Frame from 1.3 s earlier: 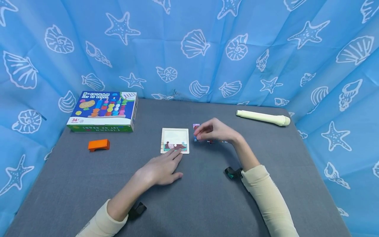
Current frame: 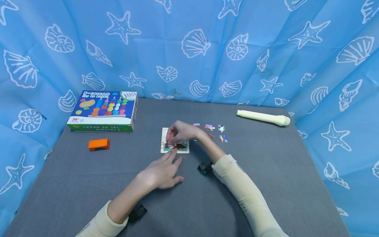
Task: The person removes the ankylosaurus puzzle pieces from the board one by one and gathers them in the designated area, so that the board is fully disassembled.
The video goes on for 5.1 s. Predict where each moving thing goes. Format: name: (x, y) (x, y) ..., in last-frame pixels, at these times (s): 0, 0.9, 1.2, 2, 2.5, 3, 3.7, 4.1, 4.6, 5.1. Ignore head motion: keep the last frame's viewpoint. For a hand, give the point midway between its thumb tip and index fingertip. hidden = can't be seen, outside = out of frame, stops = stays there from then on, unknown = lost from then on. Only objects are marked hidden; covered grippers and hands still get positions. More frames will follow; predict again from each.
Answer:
teal and dark red corner puzzle piece: (168, 147) (187, 149) (195, 149) (198, 152) stops
right hand: (172, 143) (193, 142) (200, 144) (203, 146) (202, 145) (194, 143) (179, 143) (177, 145) (177, 146) (189, 142)

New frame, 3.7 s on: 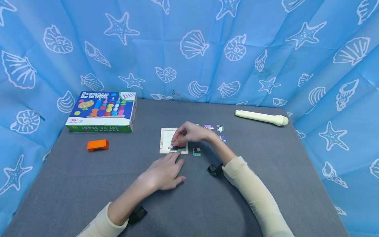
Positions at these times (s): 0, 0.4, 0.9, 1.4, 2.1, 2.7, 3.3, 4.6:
red, white and green edge puzzle piece: (175, 147) (175, 147) (175, 147) (183, 147) (206, 150) (211, 153) stops
right hand: (178, 143) (176, 146) (176, 146) (188, 143) (211, 148) (215, 150) (206, 146) (187, 145)

